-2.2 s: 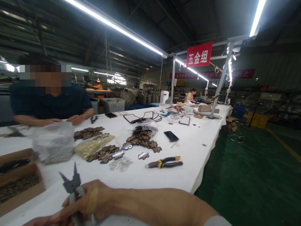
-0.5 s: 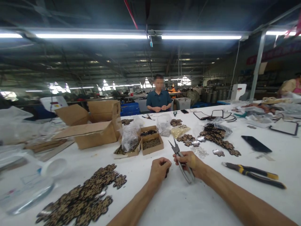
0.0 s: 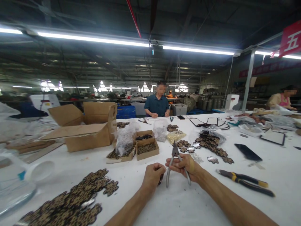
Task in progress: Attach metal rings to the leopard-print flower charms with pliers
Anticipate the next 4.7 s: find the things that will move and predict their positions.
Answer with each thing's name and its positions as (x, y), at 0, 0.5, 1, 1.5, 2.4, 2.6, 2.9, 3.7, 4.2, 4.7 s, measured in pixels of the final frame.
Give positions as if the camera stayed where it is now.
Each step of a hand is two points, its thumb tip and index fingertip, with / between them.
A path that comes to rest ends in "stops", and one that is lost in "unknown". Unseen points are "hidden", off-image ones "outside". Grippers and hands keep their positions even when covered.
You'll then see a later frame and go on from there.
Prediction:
grey round-nose pliers: (176, 155) (173, 159) (161, 179) (162, 177) (160, 176) (160, 176) (162, 177) (161, 172) (168, 161) (167, 165)
leopard-print flower charm: (161, 178) hidden hidden hidden hidden hidden hidden (147, 171) (150, 171) (153, 171)
left hand: (166, 168)/(165, 171) (157, 162)/(157, 165) (153, 161)/(153, 162) (154, 161)/(154, 162) (152, 160)/(154, 161) (152, 160)/(154, 161) (153, 160)/(155, 161) (153, 158)/(157, 158) (160, 166)/(159, 165) (151, 159)/(154, 157)
right hand: (176, 167)/(174, 159) (177, 174)/(171, 161) (173, 197)/(160, 182) (175, 196)/(161, 182) (174, 198)/(158, 178) (173, 200)/(158, 178) (169, 197)/(159, 178) (161, 188)/(156, 176) (175, 177)/(168, 155) (178, 179)/(167, 159)

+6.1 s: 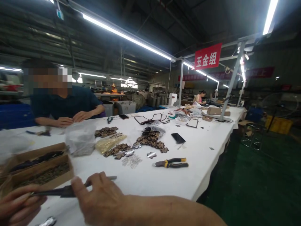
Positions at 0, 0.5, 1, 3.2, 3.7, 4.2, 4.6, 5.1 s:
grey round-nose pliers: (68, 191) (74, 189) (64, 200) (113, 157) (95, 169) (88, 174) (96, 170) (102, 176)
small metal ring: hidden hidden hidden hidden (97, 143) (87, 148) (86, 154) (84, 170)
right hand: (85, 203)/(78, 178) (88, 203)/(82, 176) (88, 213)/(76, 184) (93, 187)/(94, 175) (92, 211)/(68, 201) (83, 220)/(67, 202) (97, 199)/(93, 179) (110, 188)/(103, 166)

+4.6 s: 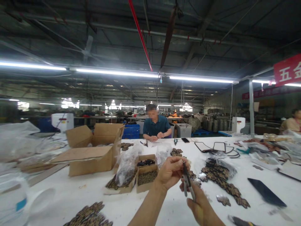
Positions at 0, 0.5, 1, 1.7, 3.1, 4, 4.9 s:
grey round-nose pliers: (186, 176) (191, 183) (192, 186) (195, 189) (193, 191) (201, 171) (196, 176)
small metal ring: (184, 161) (185, 173) (186, 177) (191, 179) (189, 181) (191, 163) (191, 164)
left hand: (183, 161)/(186, 161) (184, 174)/(189, 172) (185, 180)/(190, 177) (187, 183)/(193, 180) (185, 186)/(192, 183) (191, 167)/(189, 161) (191, 168)/(190, 162)
right hand: (189, 201)/(185, 182) (195, 198)/(192, 175) (195, 195)/(191, 176) (193, 193)/(193, 176) (193, 200)/(191, 179) (208, 181)/(206, 164) (200, 191)/(193, 172)

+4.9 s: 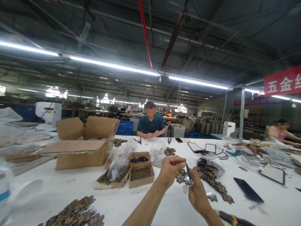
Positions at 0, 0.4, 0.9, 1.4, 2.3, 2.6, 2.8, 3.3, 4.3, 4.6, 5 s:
grey round-nose pliers: (190, 174) (190, 179) (189, 178) (192, 177) (172, 196) (174, 195) (176, 196) (179, 199) (181, 206) (182, 204) (180, 202)
small metal ring: (186, 162) (188, 166) (188, 166) (188, 167) (160, 188) (162, 188) (166, 190) (174, 191) (178, 197) (178, 196) (176, 194)
left hand: (186, 165)/(185, 160) (188, 167)/(189, 164) (188, 170)/(189, 166) (187, 169)/(188, 165) (158, 191)/(159, 185) (161, 195)/(162, 187) (166, 197)/(165, 188) (172, 202)/(174, 190) (176, 206)/(178, 198) (175, 207)/(177, 200) (173, 203)/(174, 196)
right hand: (192, 189)/(187, 171) (189, 192)/(185, 174) (189, 191)/(186, 171) (193, 185)/(191, 168) (185, 203)/(181, 187) (185, 206)/(181, 188) (184, 207)/(181, 188) (182, 212)/(179, 189) (181, 216)/(176, 193) (182, 212)/(179, 190) (182, 213)/(178, 191)

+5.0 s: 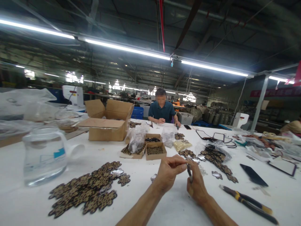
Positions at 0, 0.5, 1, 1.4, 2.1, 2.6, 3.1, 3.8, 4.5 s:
grey round-nose pliers: (190, 171) (188, 170) (188, 170) (187, 162) (187, 158) stops
left hand: (187, 167)/(188, 163) (185, 167)/(184, 162) (185, 168)/(184, 162) (185, 175)/(177, 158) (179, 177)/(174, 168) (183, 178)/(176, 169) stops
right hand: (191, 179)/(188, 163) (192, 180)/(189, 163) (192, 181)/(188, 163) (185, 175)/(182, 165) (175, 164)/(176, 161) (178, 166)/(179, 162) unknown

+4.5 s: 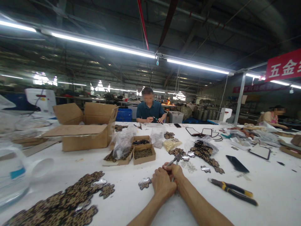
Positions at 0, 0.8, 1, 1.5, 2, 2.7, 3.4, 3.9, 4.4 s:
left hand: (173, 180)/(164, 172) (165, 181)/(163, 164) (160, 184)/(160, 163) (163, 184)/(164, 163) (162, 185)/(163, 163) (165, 186)/(164, 160) (163, 182)/(165, 159) (165, 187)/(166, 161) (163, 187)/(165, 161)
right hand: (165, 168)/(166, 165) (170, 159)/(168, 158) (186, 150)/(185, 148) (189, 151)/(188, 150) (189, 152)/(188, 152) (190, 153)/(189, 152) (190, 152)/(189, 152) (190, 154)/(190, 153) (191, 155)/(190, 153)

